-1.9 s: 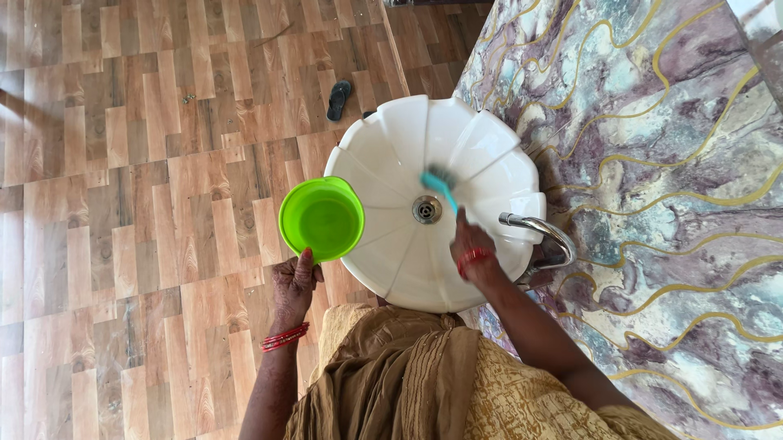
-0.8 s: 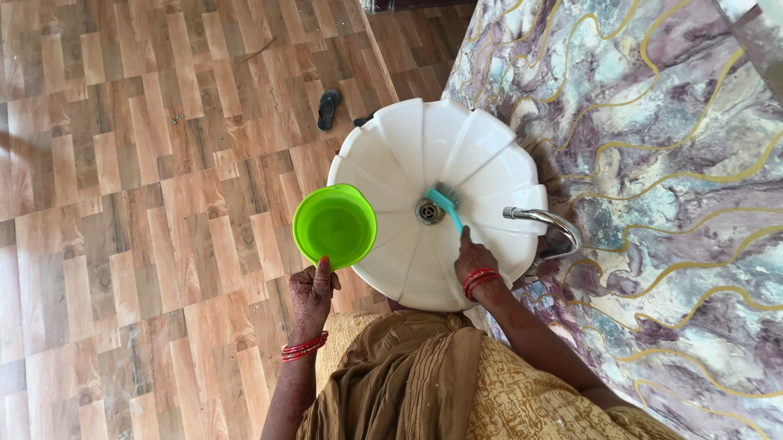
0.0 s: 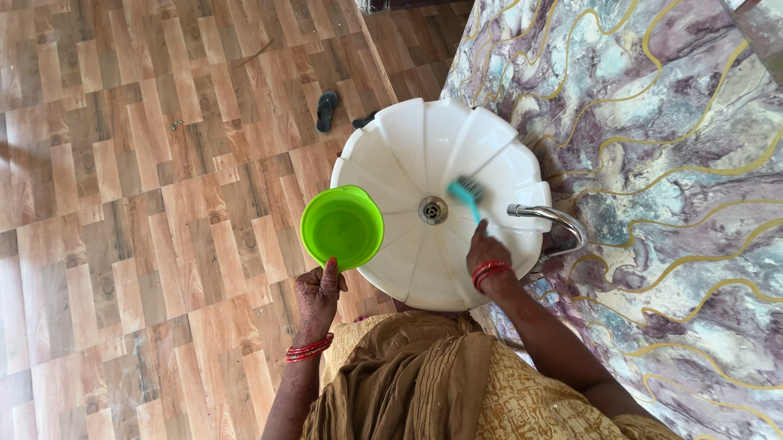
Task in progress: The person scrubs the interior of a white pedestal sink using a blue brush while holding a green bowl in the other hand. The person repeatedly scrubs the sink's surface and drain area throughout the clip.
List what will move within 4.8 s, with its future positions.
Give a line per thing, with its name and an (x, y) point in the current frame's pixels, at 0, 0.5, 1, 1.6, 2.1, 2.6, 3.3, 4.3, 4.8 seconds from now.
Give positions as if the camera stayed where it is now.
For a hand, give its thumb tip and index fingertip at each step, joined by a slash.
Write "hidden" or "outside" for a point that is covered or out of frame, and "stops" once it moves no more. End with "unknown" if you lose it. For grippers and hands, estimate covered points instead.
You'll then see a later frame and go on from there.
blue scrub brush: (467, 198) (453, 216) (467, 209) (496, 191) (492, 206) (482, 211) (466, 215) (472, 223) (493, 245)
right hand: (480, 246)/(490, 219) (474, 258)/(480, 232) (488, 254)/(496, 227) (506, 238)/(518, 214) (508, 243)/(517, 221) (504, 250)/(512, 228) (492, 255)/(495, 233) (509, 247)/(502, 238) (539, 264)/(521, 250)

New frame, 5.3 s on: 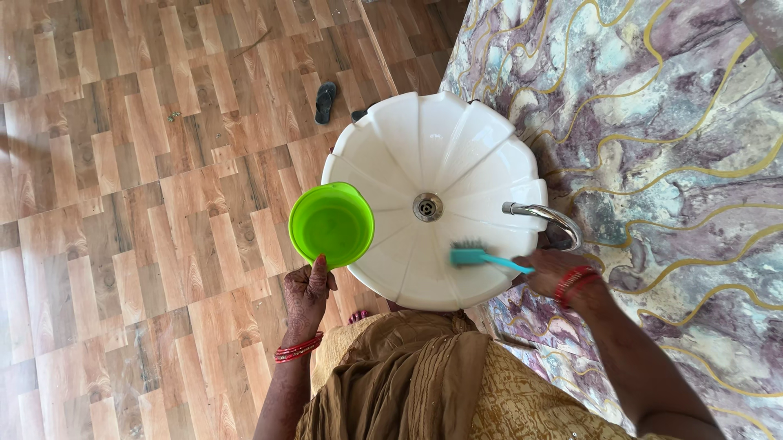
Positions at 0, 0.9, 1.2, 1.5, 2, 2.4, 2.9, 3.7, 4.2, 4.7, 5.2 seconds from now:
green plastic mug: (332, 225) (335, 227) (331, 225) (334, 227) (330, 226) (331, 226) (333, 224) (326, 276) (354, 271) stops
blue scrub brush: (483, 257) (463, 244) (458, 259) (439, 270) (419, 246) (431, 226) (416, 224) (419, 209) (413, 208) (416, 200) (414, 199)
left hand: (322, 258)/(331, 287) (324, 258)/(333, 288) (322, 258)/(333, 287) (323, 258)/(335, 288) (322, 259)/(333, 288) (323, 259)/(335, 288) (325, 256)/(336, 286) (309, 318)/(328, 337) (334, 308)/(349, 335) stops
right hand: (527, 274)/(512, 260) (504, 270)/(493, 252) (503, 274)/(488, 258) (490, 290)/(473, 273) (450, 281)/(442, 264) (458, 268)/(453, 255) (437, 267)/(440, 254) (451, 244)/(452, 228) (434, 244)/(432, 224) (432, 245)/(431, 221) (433, 242)/(431, 216)

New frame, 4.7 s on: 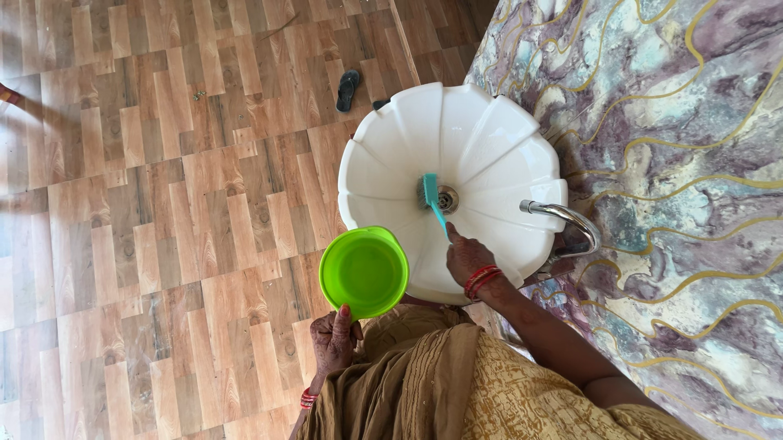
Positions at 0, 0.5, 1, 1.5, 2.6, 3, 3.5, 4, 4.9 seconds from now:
blue scrub brush: (434, 202) (432, 200) (429, 201) (435, 201) (439, 196) (415, 152) (414, 146) (440, 135) (463, 180)
right hand: (448, 248)/(449, 223) (449, 246)/(448, 218) (443, 243)/(442, 215) (449, 242)/(446, 215) (461, 232)/(462, 208) (440, 197)/(443, 176) (439, 191)/(443, 170) (460, 185)/(467, 167) (478, 219)/(487, 204)

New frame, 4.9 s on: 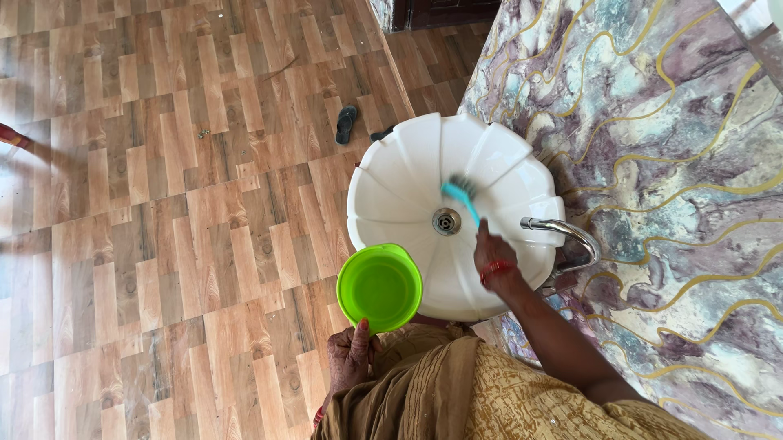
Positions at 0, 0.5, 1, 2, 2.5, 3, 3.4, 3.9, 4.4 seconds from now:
blue scrub brush: (461, 196) (469, 203) (487, 208) (527, 225) (529, 253) (510, 271) (485, 239) (465, 249) (458, 282)
left hand: (362, 321)/(376, 348) (361, 320)/(376, 348) (360, 320)/(374, 347) (359, 317)/(373, 345) (359, 316)/(374, 345) (362, 315)/(377, 341) (370, 316)/(387, 339) (370, 320)/(389, 340) (376, 315)/(395, 343)
right hand: (478, 232)/(486, 218) (487, 250)/(496, 225) (499, 260)/(513, 232) (550, 270)/(559, 249) (564, 283)/(564, 288) (552, 292)/(554, 295) (518, 264)/(515, 261) (500, 275)/(498, 278) (515, 290)/(506, 291)

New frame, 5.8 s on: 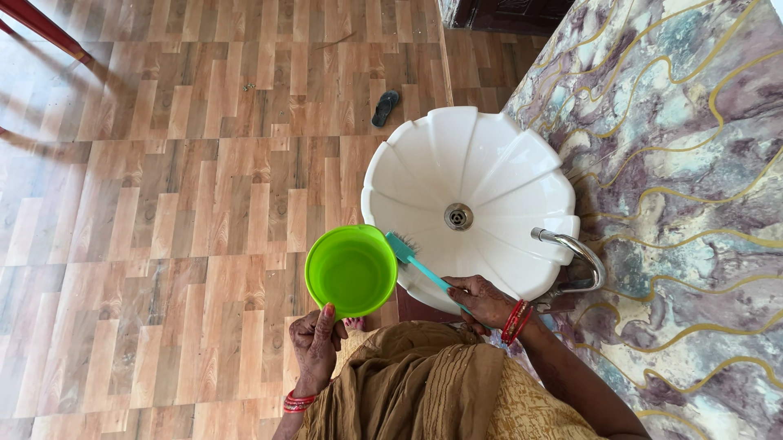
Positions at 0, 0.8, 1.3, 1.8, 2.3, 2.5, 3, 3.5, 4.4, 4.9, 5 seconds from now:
green plastic mug: (351, 270) (338, 279) (345, 267) (366, 267) (360, 267) (360, 267) (361, 267) (361, 269) (362, 270) (367, 266) (368, 266)
blue scrub brush: (414, 260) (433, 239) (400, 227) (384, 200) (384, 192) (440, 217) (440, 216) (441, 199) (461, 157) (481, 160) (479, 178)
left hand: (326, 307)/(341, 331) (314, 313)/(323, 336) (319, 301)/(327, 325) (338, 296)/(344, 317) (332, 296)/(337, 321) (332, 295)/(334, 322) (333, 295)/(338, 323) (335, 296)/(339, 325) (338, 298)/(345, 324) (345, 296)/(361, 317) (344, 297)/(362, 317)
right hand: (452, 292)/(446, 286) (438, 268)/(443, 274) (415, 262)/(416, 271) (411, 245)/(402, 241) (402, 234)/(393, 234) (442, 248)/(442, 250) (459, 253)/(458, 238) (464, 243)/(467, 222) (474, 209)/(485, 191) (487, 218)/(501, 193) (485, 227)/(501, 211)

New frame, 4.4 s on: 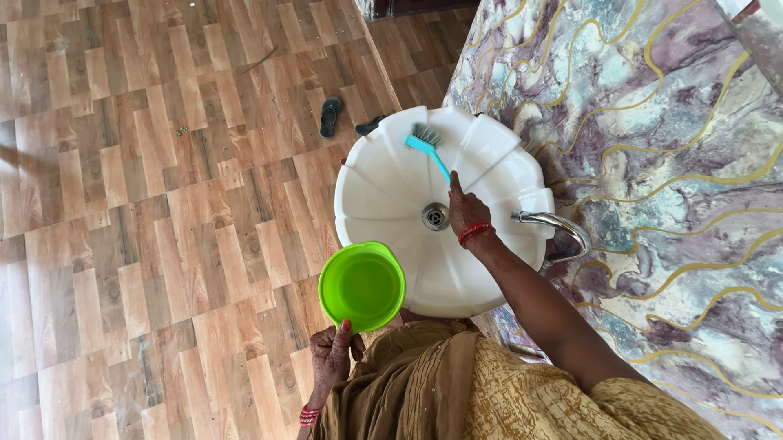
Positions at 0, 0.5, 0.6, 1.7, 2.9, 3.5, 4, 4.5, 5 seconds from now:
blue scrub brush: (428, 149) (449, 147) (450, 165) (455, 205) (514, 223) (512, 241) (510, 265) (503, 279) (477, 292)
left hand: (345, 322)/(359, 345) (354, 319)/(374, 335) stops
right hand: (453, 197)/(459, 177) (467, 203)/(475, 176) (467, 212)/(478, 193) (473, 249)/(484, 223) (530, 266)/(541, 255) (538, 270)/(543, 278) (558, 284)/(555, 288) (553, 292)/(546, 286) (530, 300)/(523, 298)

